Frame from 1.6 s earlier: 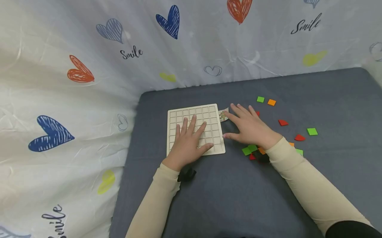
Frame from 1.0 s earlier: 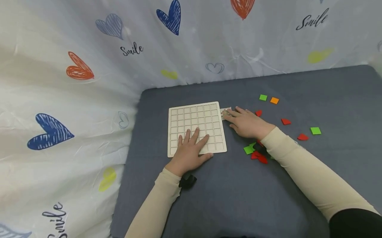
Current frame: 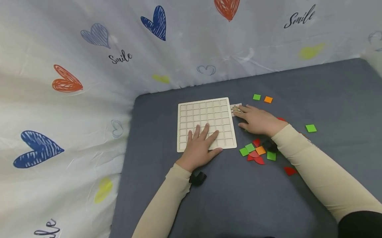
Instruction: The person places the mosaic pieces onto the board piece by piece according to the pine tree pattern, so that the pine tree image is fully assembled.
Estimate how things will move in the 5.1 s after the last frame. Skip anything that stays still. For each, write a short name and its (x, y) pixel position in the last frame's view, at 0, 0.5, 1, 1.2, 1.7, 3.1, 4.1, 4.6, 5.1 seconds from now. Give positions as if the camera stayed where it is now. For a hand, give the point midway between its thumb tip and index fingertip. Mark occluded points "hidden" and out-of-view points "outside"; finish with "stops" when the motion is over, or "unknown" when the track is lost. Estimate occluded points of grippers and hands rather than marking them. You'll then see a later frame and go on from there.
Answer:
right hand: (236, 119) (240, 119) (239, 119) (241, 117) (255, 115) (248, 158) (250, 157) (248, 157) (246, 158)

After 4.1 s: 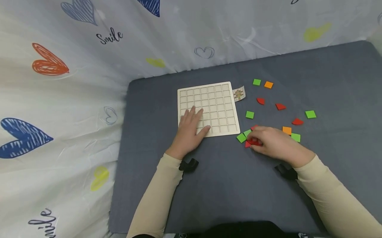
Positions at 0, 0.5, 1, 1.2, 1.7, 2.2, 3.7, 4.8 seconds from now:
red triangle tile: (248, 145) (248, 145) (245, 146) (244, 146) (235, 128) (216, 108) (198, 92) (196, 93)
left hand: (205, 118) (183, 118) (192, 125) (191, 125) unknown
right hand: (249, 145) (247, 146) (245, 147) (244, 146) (236, 130) (220, 109) (202, 92) (204, 93)

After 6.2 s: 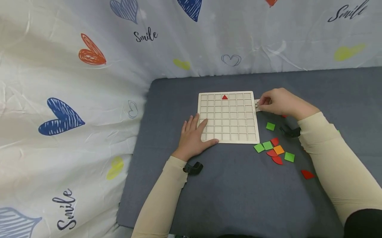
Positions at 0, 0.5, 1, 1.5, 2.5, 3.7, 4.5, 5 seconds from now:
green square tile: (270, 126) (270, 125) (271, 125) (270, 123) (240, 110) (230, 107) stops
right hand: (258, 108) (269, 127) (270, 129) (270, 126) (241, 112) (230, 109) stops

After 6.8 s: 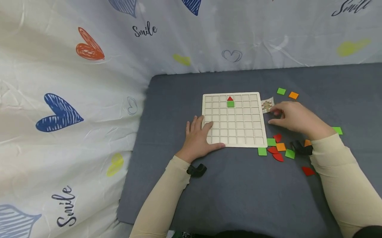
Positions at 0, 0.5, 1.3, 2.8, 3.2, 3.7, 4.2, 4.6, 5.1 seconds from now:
red quarter-circle tile: (278, 138) (278, 138) (276, 135) (282, 133) (275, 123) (258, 109) (246, 103) (241, 101) (238, 101)
right hand: (269, 118) (271, 131) (274, 138) (280, 136) (273, 127) (257, 112) (244, 105) (238, 104) (235, 103)

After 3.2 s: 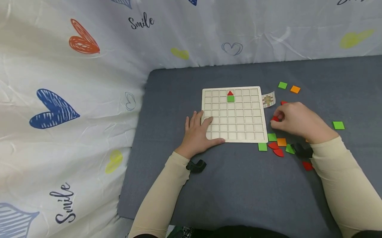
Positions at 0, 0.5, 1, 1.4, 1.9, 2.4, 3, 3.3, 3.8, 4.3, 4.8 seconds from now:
red quarter-circle tile: (276, 118) (259, 104) (246, 98) (241, 96) (239, 96) stops
right hand: (274, 122) (257, 107) (245, 100) (239, 99) (236, 98) (236, 100) (242, 101) (247, 106) (260, 113) (267, 129) (270, 145)

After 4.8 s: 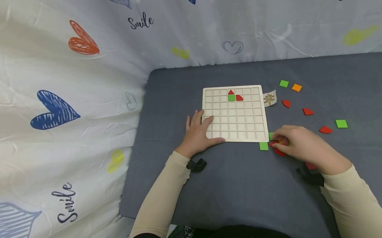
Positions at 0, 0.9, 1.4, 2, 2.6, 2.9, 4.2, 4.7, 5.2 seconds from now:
red quarter-circle tile: (273, 144) (275, 144) (275, 143) (276, 142) (268, 130) (256, 122) (221, 96) stops
right hand: (271, 145) (271, 147) (274, 146) (278, 146) (270, 133) (256, 124) (222, 98) (221, 98) (219, 95)

